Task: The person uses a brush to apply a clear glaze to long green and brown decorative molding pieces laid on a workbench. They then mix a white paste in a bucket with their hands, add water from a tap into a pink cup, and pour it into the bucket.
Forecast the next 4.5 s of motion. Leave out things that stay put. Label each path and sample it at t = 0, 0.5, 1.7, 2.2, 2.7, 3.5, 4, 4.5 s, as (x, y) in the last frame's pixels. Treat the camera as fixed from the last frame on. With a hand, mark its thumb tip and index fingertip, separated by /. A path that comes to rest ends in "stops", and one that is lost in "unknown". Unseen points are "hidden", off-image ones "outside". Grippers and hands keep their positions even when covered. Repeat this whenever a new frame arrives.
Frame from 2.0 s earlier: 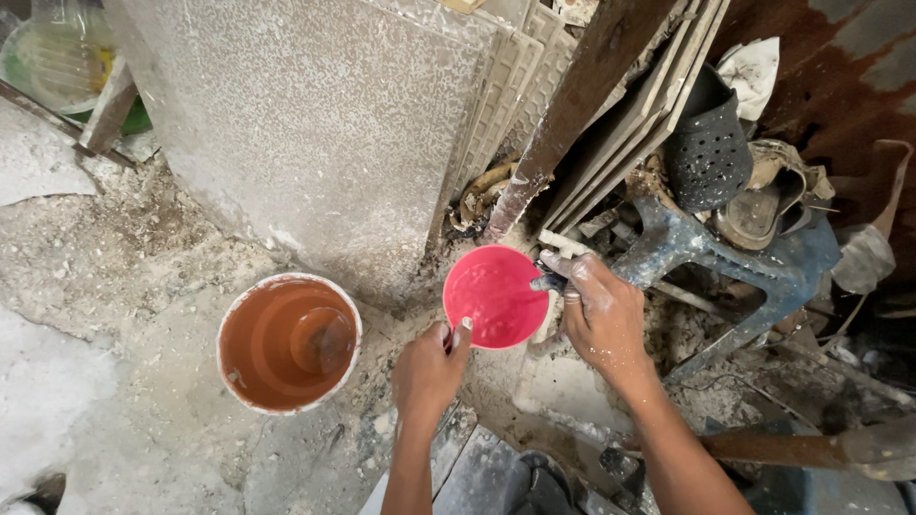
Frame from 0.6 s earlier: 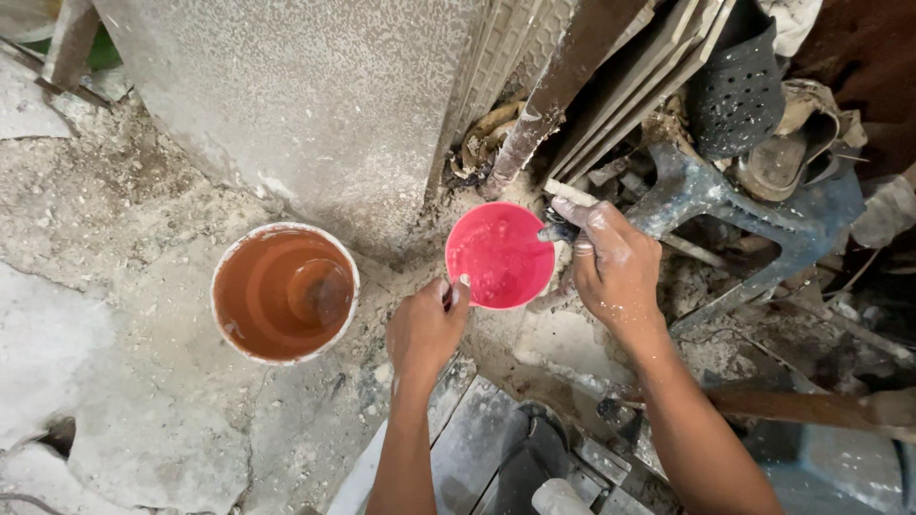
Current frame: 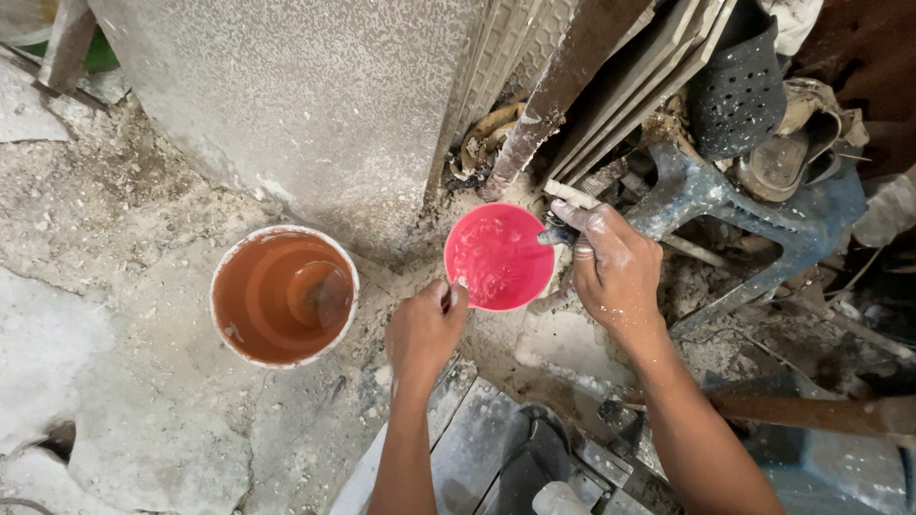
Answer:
right hand: (585, 236)/(565, 206) (584, 235)/(568, 211) (586, 237)/(565, 209) (583, 235)/(574, 219) (581, 237)/(576, 224) (584, 235)/(564, 211) (583, 233)/(581, 229) (580, 233)/(573, 221)

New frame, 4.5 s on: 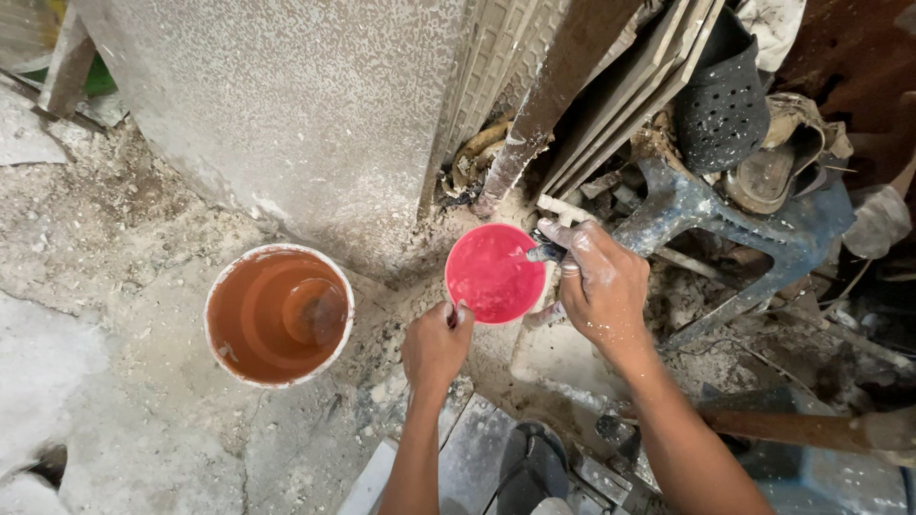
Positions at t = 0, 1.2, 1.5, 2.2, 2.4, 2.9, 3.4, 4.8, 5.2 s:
right hand: (570, 250)/(563, 238) (573, 251)/(561, 234) (572, 251)/(563, 233) (573, 252)/(557, 231) (573, 251)/(550, 226) stops

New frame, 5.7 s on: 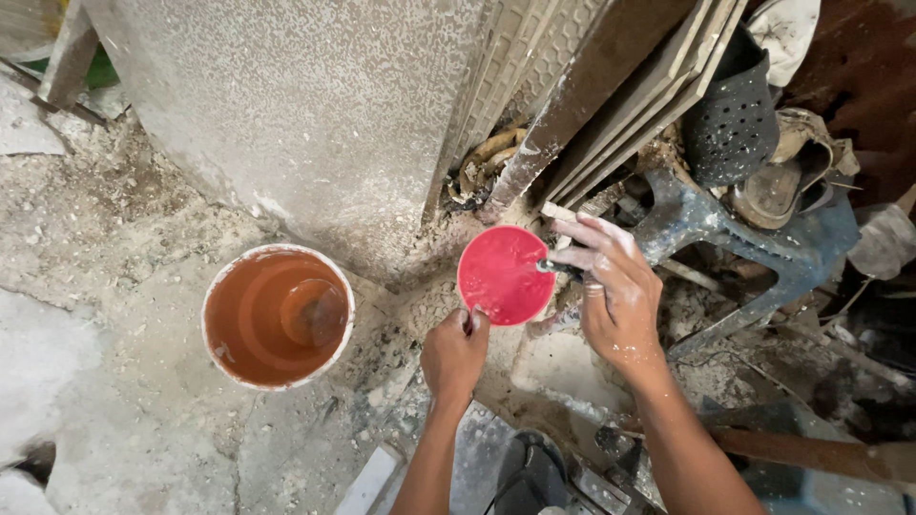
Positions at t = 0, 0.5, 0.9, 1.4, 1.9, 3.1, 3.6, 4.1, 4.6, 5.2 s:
pink plastic cup with handle: (507, 276) (500, 276) (414, 277) (268, 337) (211, 391) (276, 300) (507, 277) (515, 270) (505, 266) (507, 277)
left hand: (480, 311)/(474, 331) (473, 311)/(466, 330) (395, 320)/(392, 342) (289, 382)/(283, 402) (238, 428)/(234, 453) (304, 351)/(291, 343) (489, 325)/(475, 323) (501, 322)/(483, 321) (482, 313)/(467, 325) (480, 318)/(461, 337)
right hand: (597, 259)/(553, 250) (616, 299)/(587, 297) (514, 386)/(501, 388) (380, 336)/(372, 335) (364, 323)/(362, 324) (562, 366)/(541, 338) (585, 284)/(578, 264) (555, 244)/(574, 238) (580, 248)/(567, 230) (582, 246)/(556, 230)

